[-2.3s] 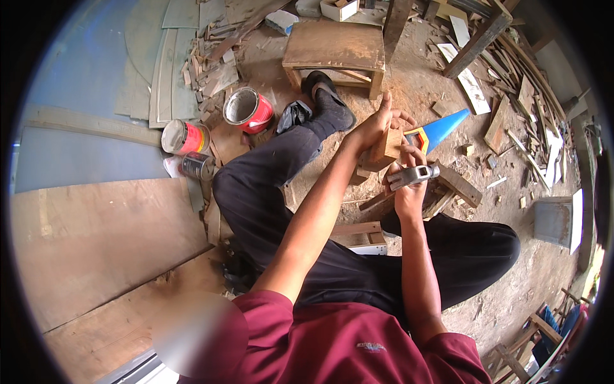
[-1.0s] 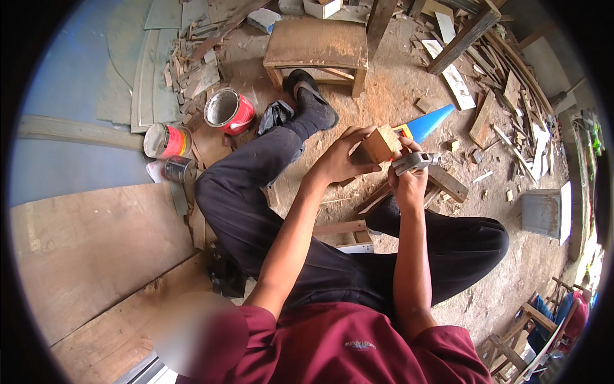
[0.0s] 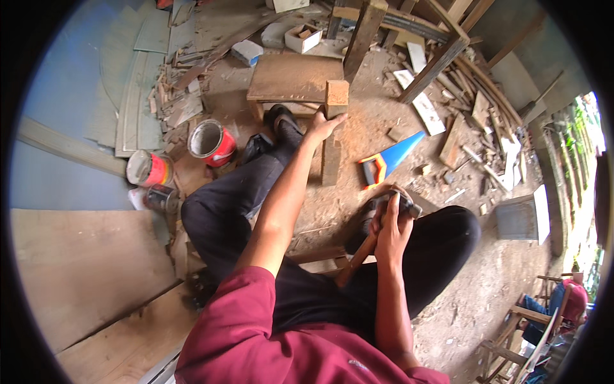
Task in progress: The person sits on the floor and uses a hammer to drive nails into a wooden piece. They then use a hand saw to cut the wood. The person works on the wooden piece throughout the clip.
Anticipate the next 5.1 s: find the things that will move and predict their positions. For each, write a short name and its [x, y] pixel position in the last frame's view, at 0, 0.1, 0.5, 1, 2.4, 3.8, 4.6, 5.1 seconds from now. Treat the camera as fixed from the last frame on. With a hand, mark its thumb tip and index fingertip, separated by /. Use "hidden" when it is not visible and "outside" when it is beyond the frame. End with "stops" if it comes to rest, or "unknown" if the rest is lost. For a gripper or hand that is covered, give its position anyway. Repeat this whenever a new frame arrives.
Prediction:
notched wooden beam: [334, 130] [334, 126] [325, 124] [322, 113] stops
claw hammer with wooden handle: [374, 240] [388, 248] [491, 94] [340, 122] [336, 101] [341, 115] stops
left hand: [345, 116]/[338, 115] [340, 111]/[329, 109] [332, 110]/[319, 118] [325, 114]/[310, 113] [343, 121]/[334, 124] [342, 134]/[335, 139] [342, 124]/[340, 134] [341, 129]/[337, 138]
right hand: [397, 196]/[392, 187] [417, 194]/[413, 182] [519, 27]/[500, 22] [342, 76]/[341, 82] [335, 64]/[335, 70] [334, 87]/[339, 89] [334, 81]/[342, 82] [331, 83]/[338, 86]

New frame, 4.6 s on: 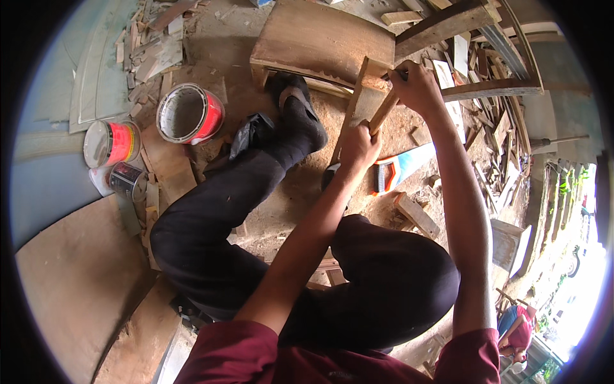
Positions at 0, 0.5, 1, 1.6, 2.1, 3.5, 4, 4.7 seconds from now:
claw hammer with wooden handle: [384, 108] [379, 111] [377, 110] [380, 112] [379, 113] [381, 108] [376, 108] [370, 108]
left hand: [379, 127]/[370, 134] [374, 130]/[364, 137] [376, 126]/[367, 135] [379, 128]/[371, 137] [378, 132]/[369, 140] [374, 131]/[368, 138] [372, 129]/[366, 135] [366, 130]/[358, 138]
right hand: [391, 72]/[398, 74] [388, 74]/[393, 79] [387, 75]/[392, 78] [389, 75]/[391, 86] [389, 76]/[393, 79] [386, 69]/[391, 74] [380, 69]/[388, 69] [375, 69]/[381, 74]

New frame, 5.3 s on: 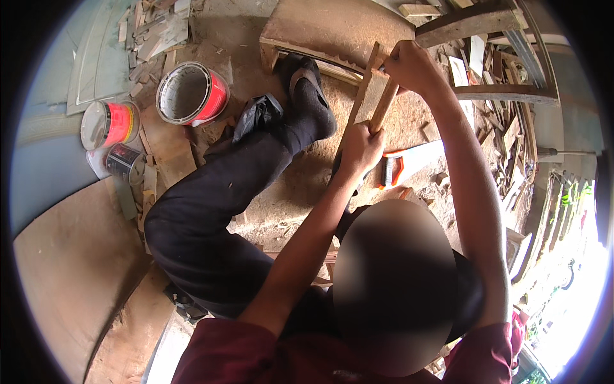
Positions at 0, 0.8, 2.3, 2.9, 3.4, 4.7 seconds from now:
notched wooden beam: [367, 98] [375, 95] [360, 86] [359, 94] [369, 97] [370, 89]
claw hammer with wooden handle: [385, 103] [356, 154] [363, 176] [354, 185] [355, 189] [385, 129]
left hand: [382, 129]/[378, 140] [376, 74]/[373, 64] [383, 71]/[370, 66] [385, 70]/[380, 63] [383, 93]/[375, 88] [387, 149]/[360, 151]
right hand: [388, 58]/[394, 62] [398, 167]/[389, 161] [399, 197]/[387, 189] [399, 192]/[389, 192] [401, 196]/[392, 196] [410, 106]/[410, 100]

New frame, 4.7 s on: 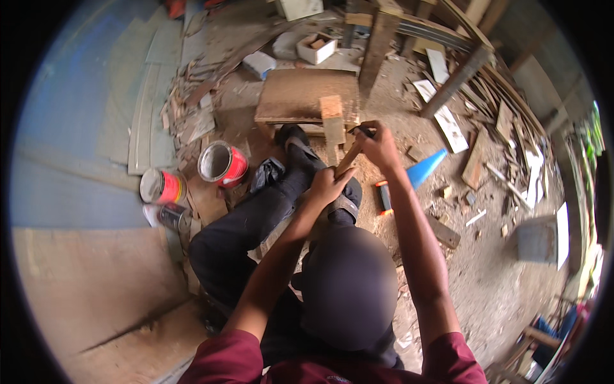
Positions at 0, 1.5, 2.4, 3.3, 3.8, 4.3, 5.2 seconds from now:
notched wooden beam: [334, 134] [334, 134] [334, 134] [334, 134] [334, 134] [334, 134] [296, 126]
claw hammer with wooden handle: [349, 156] [342, 120] [342, 133] [336, 145] [361, 159] [372, 175] [388, 200]
left hand: [354, 170]/[341, 181] [350, 129]/[348, 152] [350, 144]/[347, 165] [336, 172]/[331, 175] [277, 172]/[279, 170] [311, 184]/[305, 179] [322, 138]/[316, 129]
right hand: [357, 131]/[360, 128] [338, 88]/[343, 93] [336, 100]/[342, 102] [340, 106]/[344, 107] [401, 154]/[403, 153] [407, 214]/[409, 204] [392, 206]/[401, 199]

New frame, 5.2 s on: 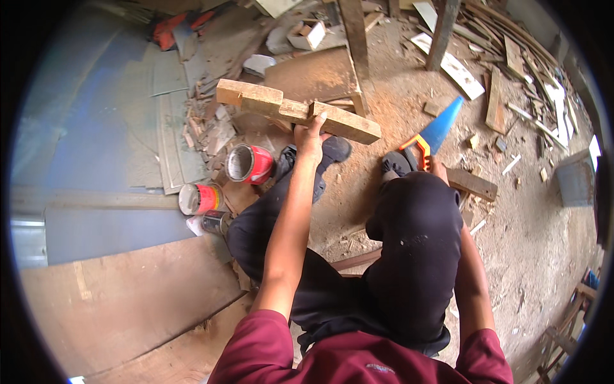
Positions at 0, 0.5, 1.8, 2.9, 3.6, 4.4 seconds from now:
notched wooden beam: [298, 111] [241, 114] [313, 99] [313, 89] [311, 119] [318, 126]
small wooden stool: [313, 79] [313, 79] [313, 79] [313, 79] [309, 107] [310, 106]
left hand: [323, 114]/[319, 108] [276, 130]/[270, 105] [283, 91]/[286, 84] [286, 93]/[295, 112] [296, 136]/[301, 140] [360, 116]/[341, 94]
right hand: [418, 167]/[425, 158] [337, 146]/[344, 93] [420, 101]/[410, 109] [364, 74]/[375, 80] [362, 95]/[363, 102] [403, 162]/[413, 155]

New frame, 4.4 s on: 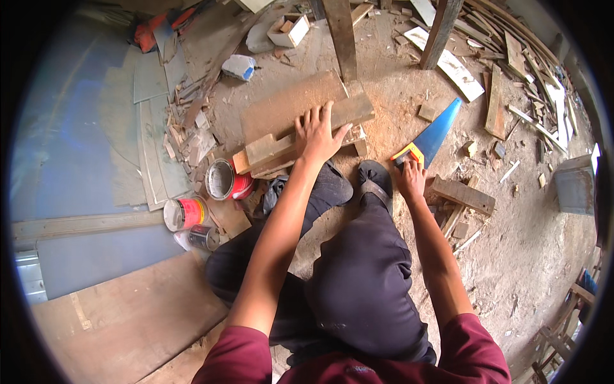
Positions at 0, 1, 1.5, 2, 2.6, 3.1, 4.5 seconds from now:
hand saw with orange handle: [430, 137] [462, 191] [388, 193] [386, 197] [385, 198] [383, 188] [379, 182]
left hand: [349, 126]/[328, 101] [350, 101]/[333, 103] [340, 103]/[331, 104] [344, 111]/[334, 102] [351, 117]/[337, 102] [352, 112]/[339, 105] [347, 115]/[335, 109]
right hand: [396, 170]/[408, 162] [452, 273]/[446, 278] [389, 251]/[396, 260] [397, 246]/[397, 251] [394, 253]/[398, 263] [393, 238]/[395, 250] [387, 228]/[389, 240]

